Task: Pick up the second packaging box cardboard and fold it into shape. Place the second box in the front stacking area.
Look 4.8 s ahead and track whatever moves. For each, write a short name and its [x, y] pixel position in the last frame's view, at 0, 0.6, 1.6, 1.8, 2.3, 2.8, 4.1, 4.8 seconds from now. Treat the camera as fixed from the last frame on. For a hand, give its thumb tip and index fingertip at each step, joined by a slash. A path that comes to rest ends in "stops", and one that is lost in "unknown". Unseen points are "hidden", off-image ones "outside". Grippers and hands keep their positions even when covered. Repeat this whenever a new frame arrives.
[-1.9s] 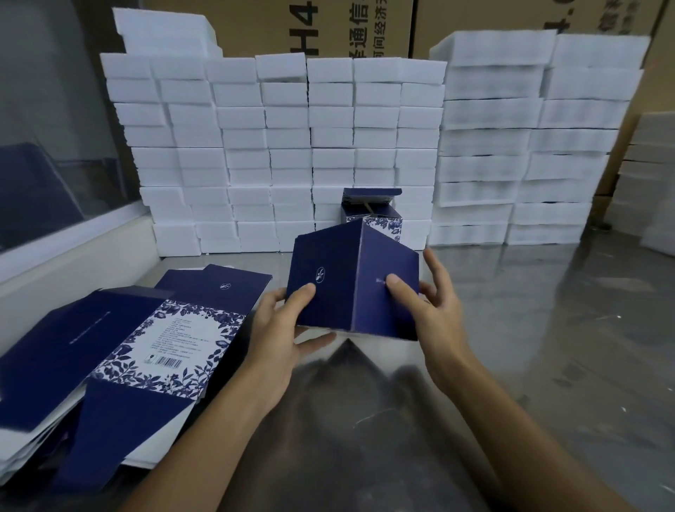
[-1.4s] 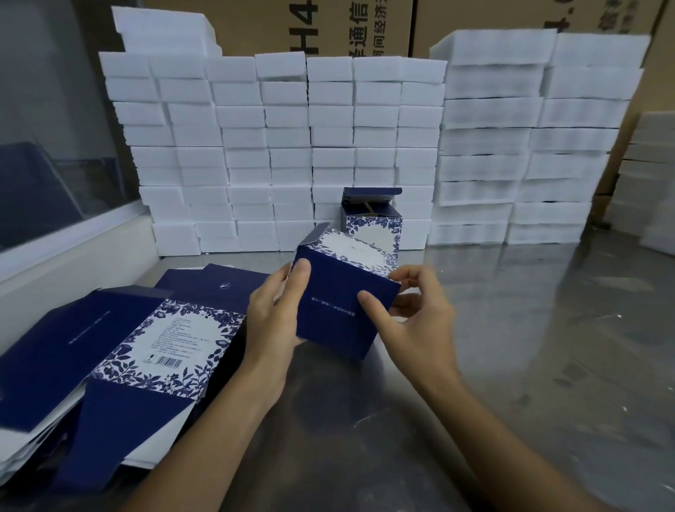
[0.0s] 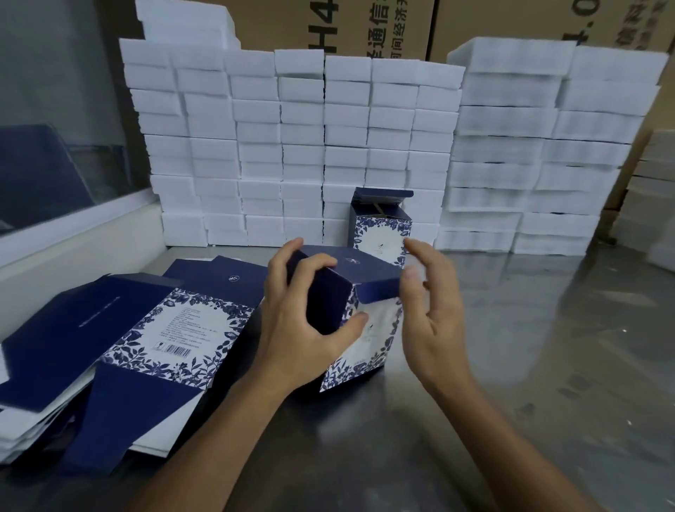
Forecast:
navy floral packaging box: [348, 315] [346, 320] [353, 312] [353, 306] [398, 298] [436, 291] [439, 238] [439, 238]
left hand: [368, 318]/[342, 263] [368, 314]/[349, 265] [338, 296]/[328, 267] [326, 289]/[324, 267] [361, 311]/[369, 271] [341, 333]/[337, 323] [338, 305]/[331, 301] [340, 326]/[335, 330]
right hand: [409, 268]/[402, 241] [366, 282]/[362, 270] [382, 287]/[383, 274] [398, 282]/[397, 273] [360, 308]/[414, 263] [395, 311]/[460, 260] [410, 278]/[425, 280] [391, 327]/[394, 321]

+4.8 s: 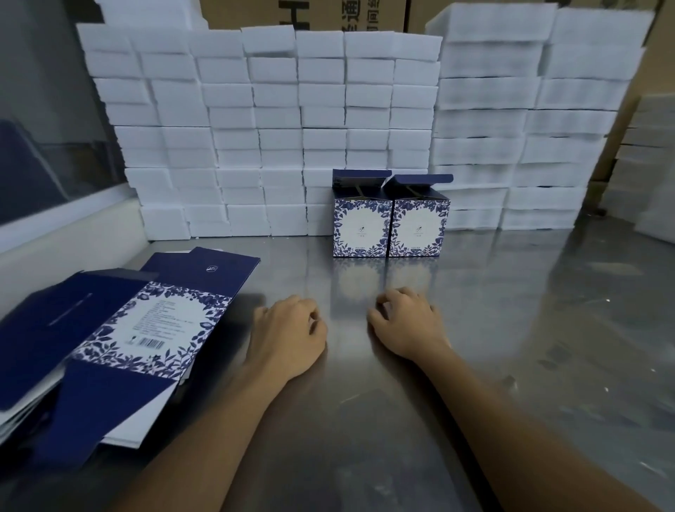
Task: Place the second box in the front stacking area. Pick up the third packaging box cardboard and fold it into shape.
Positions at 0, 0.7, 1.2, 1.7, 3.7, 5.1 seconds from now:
navy floral packaging box: [129, 333] [121, 334] [143, 306] [288, 287] [310, 201] [301, 264]
left hand: [320, 310]/[316, 315] [227, 299]/[200, 296] [227, 297]/[219, 244] [343, 327]/[356, 282] [294, 291]/[284, 293] [246, 242]/[253, 244]
right hand: [373, 309]/[377, 303] [382, 303]/[384, 316] [371, 295]/[370, 306] [367, 274]/[340, 279] [306, 314]/[360, 220] [388, 306]/[352, 260]

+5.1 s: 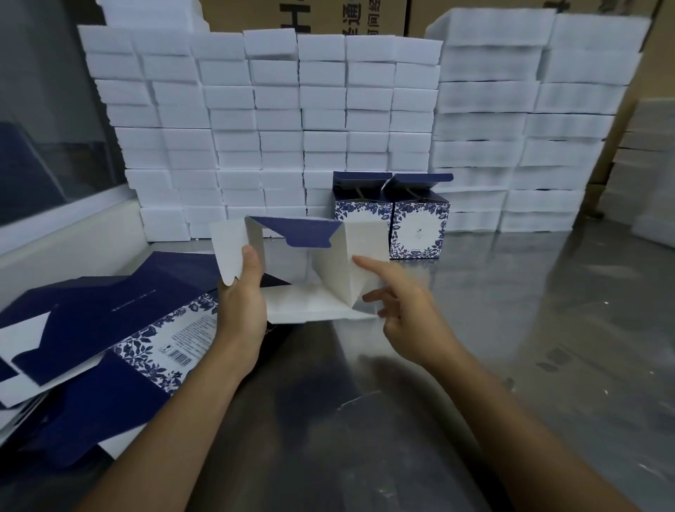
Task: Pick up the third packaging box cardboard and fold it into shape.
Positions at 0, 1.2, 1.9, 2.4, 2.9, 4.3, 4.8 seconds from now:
navy floral packaging box: [303, 266] [317, 240] [333, 234] [342, 234] [340, 242] [345, 286] [330, 276]
left hand: [248, 244]/[255, 246] [279, 258]/[296, 259] [302, 281]/[299, 271] [305, 283]/[318, 292] [312, 291]/[305, 271] [331, 254]/[314, 282] [282, 237]/[295, 255]
right hand: [389, 309]/[353, 262] [357, 271]/[369, 291] [330, 295]/[335, 325] [357, 276]/[349, 312] [384, 271]/[378, 307] [384, 260]/[382, 262] [368, 265]/[378, 240]

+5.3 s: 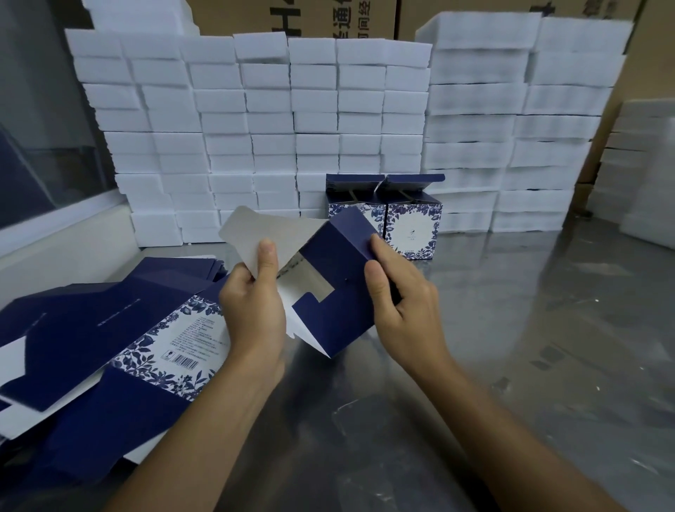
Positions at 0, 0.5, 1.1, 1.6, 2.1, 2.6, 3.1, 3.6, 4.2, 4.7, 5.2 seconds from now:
navy floral packaging box: [320, 277] [326, 273] [352, 297] [353, 299] [355, 301] [371, 288] [376, 279] [359, 285] [339, 299] stops
left hand: [265, 239]/[279, 269] [287, 237]/[289, 269] [308, 252]/[321, 221] [314, 260]/[297, 295] [310, 266]/[298, 296] [323, 274]/[310, 307] [326, 285]/[310, 320] [339, 290]/[304, 323] [305, 280]/[286, 287] [316, 262]/[323, 253] [318, 263]/[325, 269]
right hand: [373, 265]/[373, 238] [369, 266]/[372, 225] [385, 251]/[381, 249] [388, 244]/[382, 263] [392, 240]/[393, 269] [420, 236]/[413, 268] [438, 230]/[429, 267] [412, 230]/[390, 257] [365, 261]/[370, 266] [343, 274]/[342, 256] [345, 269]/[342, 265]

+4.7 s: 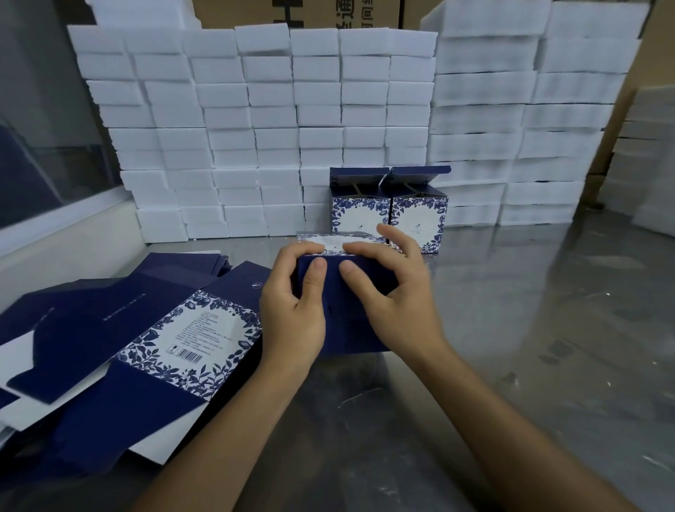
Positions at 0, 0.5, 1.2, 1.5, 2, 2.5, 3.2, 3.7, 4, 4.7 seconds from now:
navy floral packaging box: [344, 292] [344, 289] [343, 288] [348, 281] [340, 269] [340, 274] [339, 251] [329, 237] [332, 253] [326, 235]
left hand: [318, 256]/[326, 247] [320, 257]/[328, 262] [310, 248]/[308, 246] [329, 260]/[306, 241] [328, 279]/[286, 227] [330, 275]/[287, 227] [287, 262]/[287, 245] [304, 247]/[316, 245] [313, 261]/[320, 255] [356, 284]/[276, 228]
right hand: [346, 268]/[345, 249] [348, 263]/[345, 259] [372, 249]/[372, 250] [393, 238]/[395, 233] [356, 278]/[381, 217] [352, 278]/[387, 215] [376, 247]/[390, 256] [390, 284]/[380, 259] [392, 282]/[376, 268] [383, 252]/[399, 244]

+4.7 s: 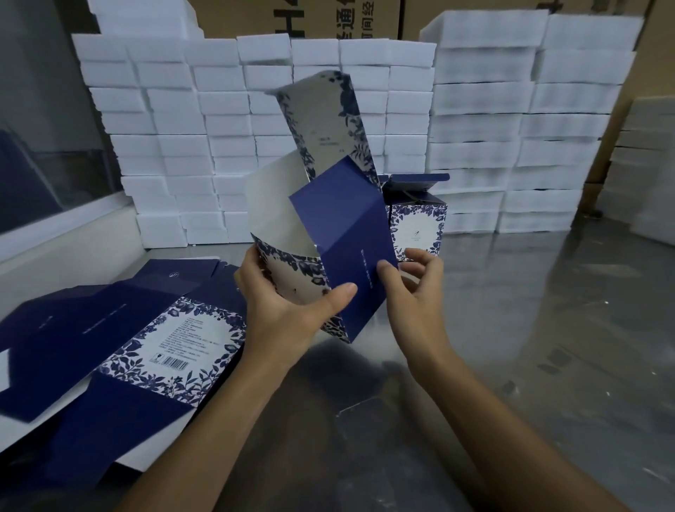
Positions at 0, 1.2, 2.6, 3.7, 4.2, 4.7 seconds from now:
navy floral packaging box: [325, 243] [329, 263] [352, 267] [330, 263] [323, 259] [353, 265]
left hand: [354, 292]/[276, 235] [354, 326]/[266, 240] [354, 335]/[287, 239] [284, 235]/[315, 241] [315, 257]/[283, 241] [332, 284]/[294, 324]
right hand: [381, 260]/[397, 252] [354, 286]/[372, 317] [411, 271]/[403, 301] [381, 265]/[365, 247] [367, 268]/[370, 242] [403, 253]/[381, 262]

